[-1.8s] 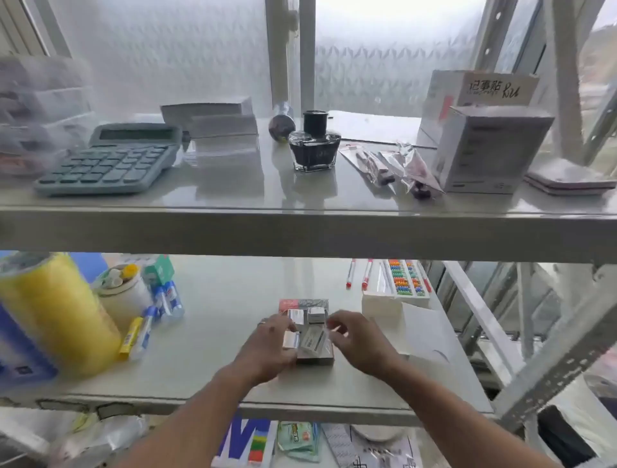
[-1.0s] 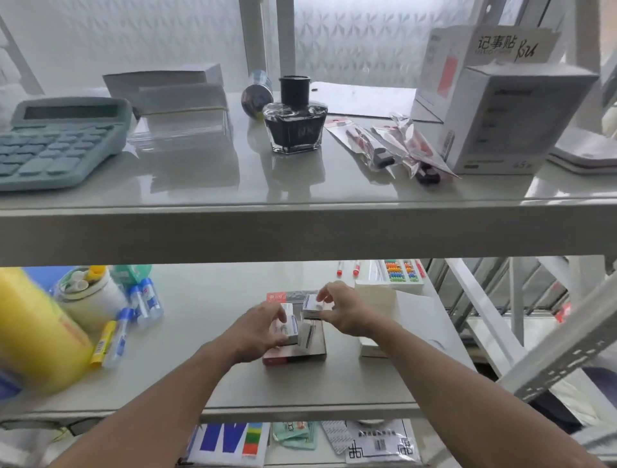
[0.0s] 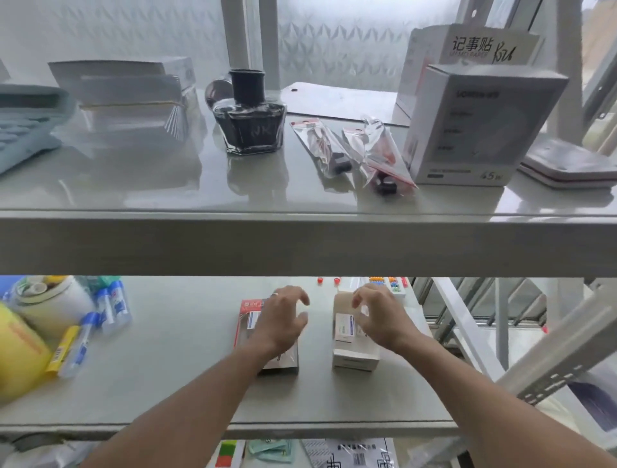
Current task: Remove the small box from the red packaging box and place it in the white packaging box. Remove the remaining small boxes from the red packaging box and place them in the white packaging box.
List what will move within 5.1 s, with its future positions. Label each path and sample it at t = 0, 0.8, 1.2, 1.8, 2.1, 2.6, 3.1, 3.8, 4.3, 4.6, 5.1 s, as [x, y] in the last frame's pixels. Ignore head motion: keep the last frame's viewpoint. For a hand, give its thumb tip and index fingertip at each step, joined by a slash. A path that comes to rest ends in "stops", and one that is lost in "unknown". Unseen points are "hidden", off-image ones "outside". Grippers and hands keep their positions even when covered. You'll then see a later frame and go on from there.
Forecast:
small white and blue box: [254, 319] [261, 310] [349, 330] [344, 339] stops
small white and blue box: hidden [281, 337] [366, 322] [364, 343] stops
small red and white box: hidden [249, 347] [249, 347] [249, 347] [248, 349] [249, 348] [257, 340] stops
small red and white box: [282, 325] [282, 325] [282, 325] [282, 325] [279, 326] [277, 335] [272, 341] [271, 340] [272, 339] [271, 339] hidden
left hand: [302, 314]/[306, 305] [268, 321]/[261, 305] [351, 342]/[348, 313] [239, 342]/[250, 329] [240, 355]/[252, 328] [252, 357]/[255, 324] [261, 348]/[260, 319] [261, 349]/[259, 317] [260, 349]/[259, 317] [261, 351]/[258, 315] [332, 314]/[341, 314]
right hand: [358, 312]/[354, 309] [283, 351]/[287, 328] [374, 339]/[372, 319] [328, 309]/[321, 300] [290, 328]/[281, 316] [276, 341]/[279, 325] [271, 345]/[275, 322] [269, 346]/[274, 322] [271, 348]/[274, 323] [270, 342]/[276, 315] [368, 314]/[359, 311]

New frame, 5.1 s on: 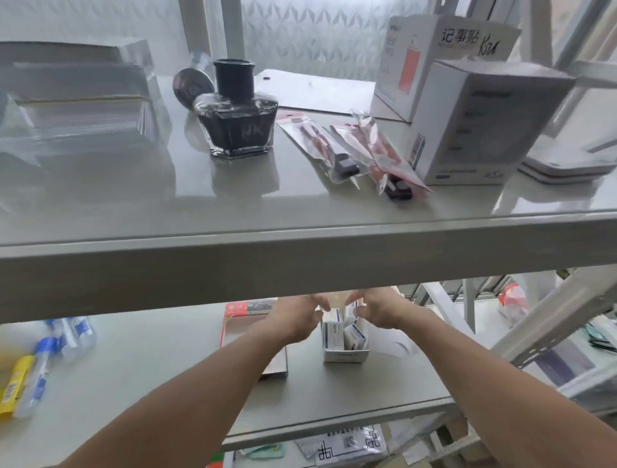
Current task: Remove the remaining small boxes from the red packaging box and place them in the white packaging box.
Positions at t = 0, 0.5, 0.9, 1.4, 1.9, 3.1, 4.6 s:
small white and blue box: [352, 313] [353, 312] [349, 308] [348, 313] [338, 314] [348, 313] [344, 313]
left hand: [321, 311]/[329, 310] [317, 317]/[315, 329] [320, 320]/[325, 329] [317, 324]/[329, 333] [320, 322]/[336, 328] [333, 337]/[334, 325] [337, 341]/[330, 323]
right hand: [356, 308]/[347, 305] [350, 320]/[346, 305] [360, 320]/[356, 306] [348, 318]/[345, 309] [337, 326]/[332, 319] [357, 326]/[360, 316] [357, 345]/[353, 334]

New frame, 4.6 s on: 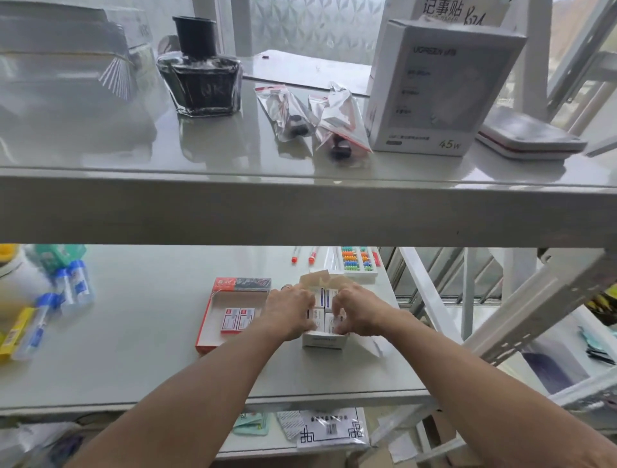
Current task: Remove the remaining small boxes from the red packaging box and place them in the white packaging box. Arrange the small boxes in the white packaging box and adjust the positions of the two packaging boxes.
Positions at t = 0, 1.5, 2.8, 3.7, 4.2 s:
left hand: [317, 323]/[312, 305] [307, 317]/[304, 298] [219, 350]/[220, 349] [215, 348]/[214, 348] [212, 358]/[215, 346]
right hand: [336, 329]/[334, 317] [349, 300]/[348, 279] [345, 344]/[334, 342] [340, 339]/[330, 341] [340, 343]/[329, 335]

